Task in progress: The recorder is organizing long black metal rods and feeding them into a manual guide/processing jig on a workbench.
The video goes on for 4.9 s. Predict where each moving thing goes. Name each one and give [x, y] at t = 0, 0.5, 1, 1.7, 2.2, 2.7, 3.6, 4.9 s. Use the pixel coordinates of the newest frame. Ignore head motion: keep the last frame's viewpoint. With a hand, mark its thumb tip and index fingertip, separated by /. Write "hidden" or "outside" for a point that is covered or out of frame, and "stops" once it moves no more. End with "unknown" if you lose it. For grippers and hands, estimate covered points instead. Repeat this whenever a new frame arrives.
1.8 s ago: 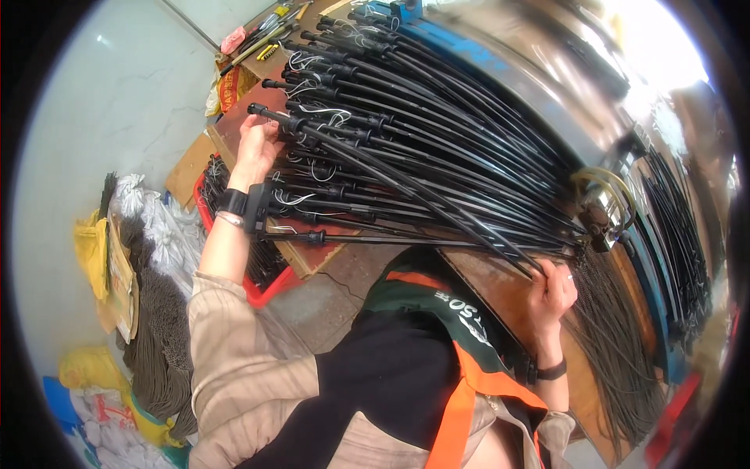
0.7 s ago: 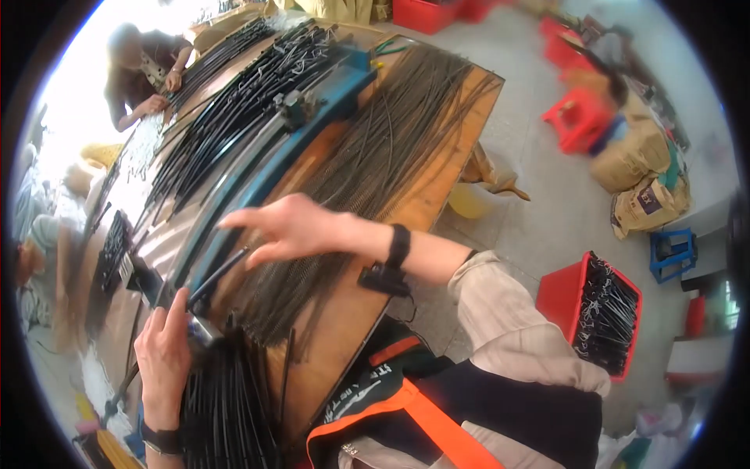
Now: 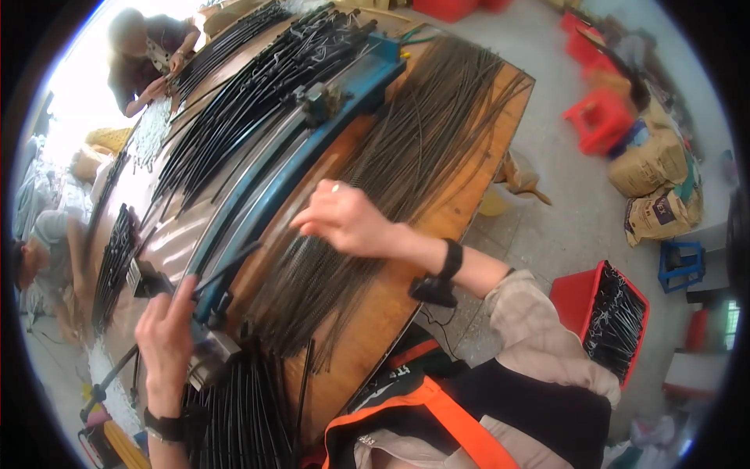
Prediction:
black metal rod with end fitting: [158, 328] [142, 382] [142, 438] [158, 422] [165, 354] [168, 349] [170, 355] hidden
black metal rod with end fitting: [301, 405] [301, 405] [301, 405] [301, 405] [301, 405] [301, 405] [301, 405] [278, 439]
long thin coil spring: [369, 170] [324, 175] [154, 230] [235, 188] [256, 184] [257, 182] hidden hidden
left hand: [191, 304]/[197, 276] [144, 368]/[135, 349] [131, 426]/[120, 418] [155, 414]/[145, 405] [170, 332]/[170, 335] [171, 327]/[169, 333] [165, 330]/[164, 334] [292, 421]/[278, 400]
right hand: [295, 245]/[281, 220] [284, 221]/[270, 210] [158, 324]/[153, 319] [241, 179]/[238, 185] [291, 132]/[292, 128] [288, 140]/[281, 136] [238, 298]/[230, 290] [299, 354]/[291, 351]

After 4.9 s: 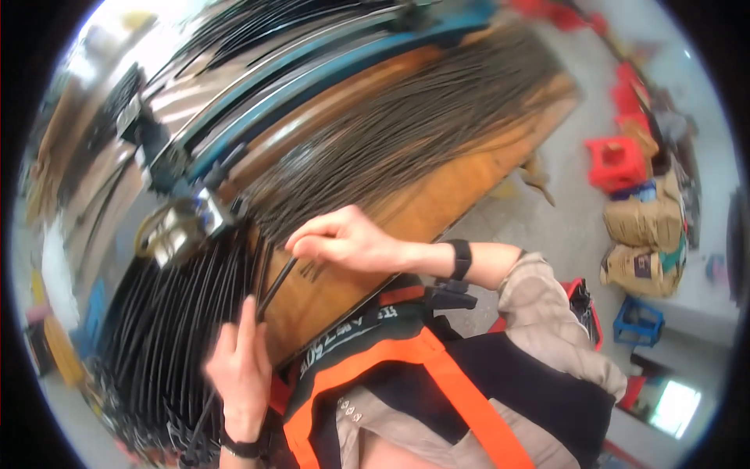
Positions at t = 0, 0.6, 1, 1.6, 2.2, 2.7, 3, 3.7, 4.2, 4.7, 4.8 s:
black metal rod with end fitting: [234, 349] [195, 308] [169, 196] [116, 234] [58, 319] [87, 349] [90, 336] [92, 325] [115, 234] stops
long thin coil spring: [434, 158] [430, 162] [465, 71] [432, 78] [379, 61] [178, 50] [186, 51] [280, 42] [298, 55] hidden hidden
left hand: [261, 329]/[253, 299] [248, 274]/[257, 244] [211, 174]/[235, 137] [153, 208]/[172, 161] [52, 280]/[47, 269] [76, 330]/[68, 322] [81, 321]/[73, 313] [89, 315]/[81, 304] [144, 188]/[142, 193] stops
right hand: [298, 247]/[286, 242] [305, 231]/[284, 214] [373, 103]/[377, 74] [295, 129]/[289, 93] [302, 96]/[298, 87] [128, 171]/[124, 165] [132, 177]/[130, 172] [257, 57]/[249, 61] [370, 19]/[371, 17] [310, 79]/[284, 65] [295, 119]/[269, 106]

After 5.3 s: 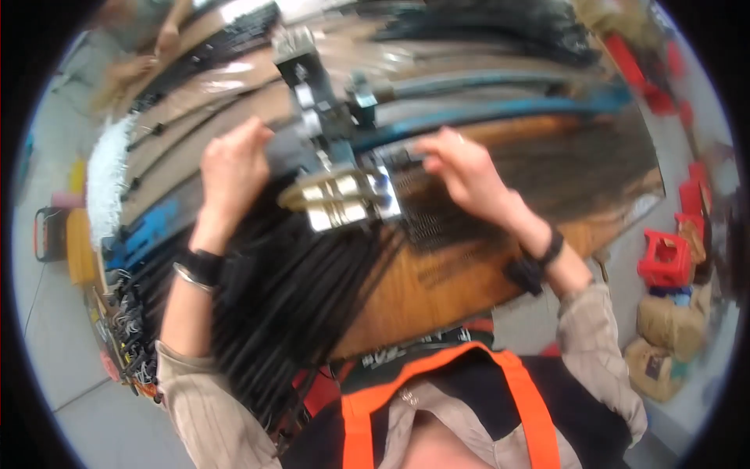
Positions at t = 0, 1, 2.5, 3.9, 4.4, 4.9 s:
bunch of black metal rods: hidden [329, 372] [367, 352] [373, 350] [370, 354] [376, 362]
left hand: [263, 126]/[256, 132] [363, 321]/[353, 323] [392, 328]/[389, 323] [369, 330]/[367, 315] [375, 340]/[376, 324] [393, 336]/[395, 322]
right hand: [426, 155]/[414, 138] [425, 237]/[422, 238] [442, 282]/[435, 269] [440, 260]/[437, 245] [453, 268]/[449, 257] [450, 294]/[440, 288]

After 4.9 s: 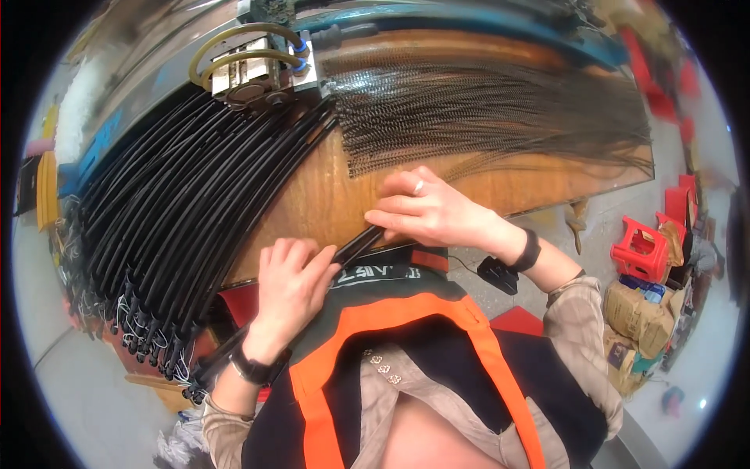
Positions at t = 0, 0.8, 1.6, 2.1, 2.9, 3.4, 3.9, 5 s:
bunch of black metal rods: [299, 293] [303, 284] [303, 284] [292, 290] [288, 283] [297, 288] [297, 288] [291, 280]
bunch of long coil springs: [545, 152] [554, 164] [554, 164] [549, 157] [542, 153] [552, 167] stops
left hand: [323, 266]/[324, 247] [274, 248]/[272, 227] [281, 262]/[279, 240] [286, 272]/[291, 247] [305, 272]/[309, 255] [294, 250]/[293, 233] [254, 247]/[259, 219] [340, 256]/[340, 218]
right hand: [393, 224]/[380, 213] [380, 167]/[375, 152] [377, 185]/[368, 170] [382, 198]/[374, 186] [399, 209]/[373, 197] [380, 152]/[369, 135] [363, 145]/[358, 127] [411, 209]/[385, 190]

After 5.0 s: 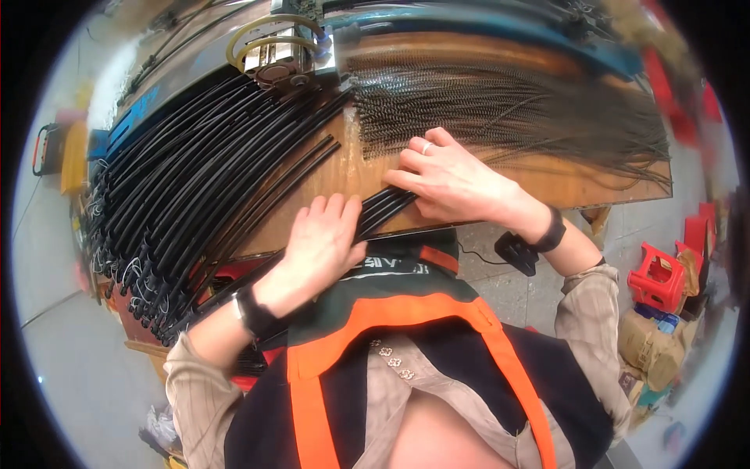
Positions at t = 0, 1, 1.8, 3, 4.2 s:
bunch of black metal rods: [299, 260] [276, 231] [329, 16] [278, 98] [236, 159]
bunch of long coil springs: [562, 161] [559, 147] [614, 125] [592, 114] [549, 115]
left hand: [349, 240]/[353, 202] [336, 211]/[332, 197] [401, 40]/[391, 20] [356, 99]/[341, 82] [300, 149]/[292, 134]
right hand: [423, 199]/[398, 177] [456, 156]/[449, 151] [535, 77]/[542, 58] [481, 80]/[482, 73] [378, 132]/[399, 111]

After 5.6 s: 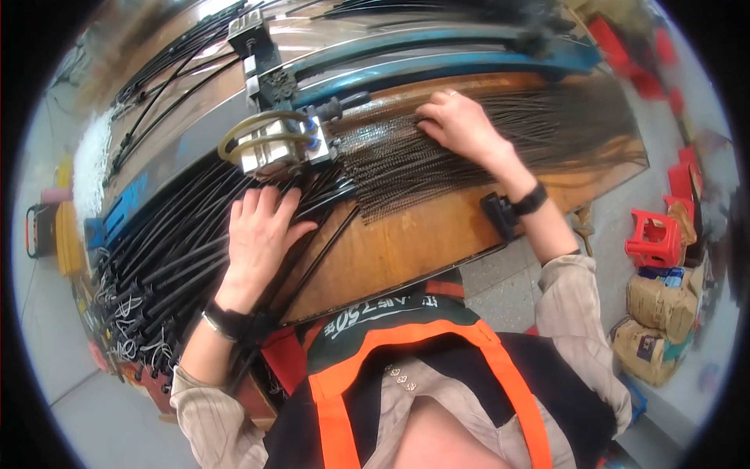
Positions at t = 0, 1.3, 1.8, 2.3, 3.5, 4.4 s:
black metal rod with end fitting: [293, 299] [263, 291] [271, 295] [270, 242] [235, 96] [75, 162]
long thin coil spring: hidden [512, 172] [526, 172] [530, 165] [529, 97] [413, 6]
left hand: [307, 218]/[294, 192] [290, 279]/[296, 247] [305, 282]/[317, 256] [306, 227]/[318, 202] [277, 107]/[301, 80] [78, 155]/[75, 134]
right hand: [425, 123]/[424, 110] [368, 227]/[363, 211] [376, 239]/[371, 215] [389, 197]/[393, 157] [424, 87]/[435, 55] [311, 53]/[310, 45]

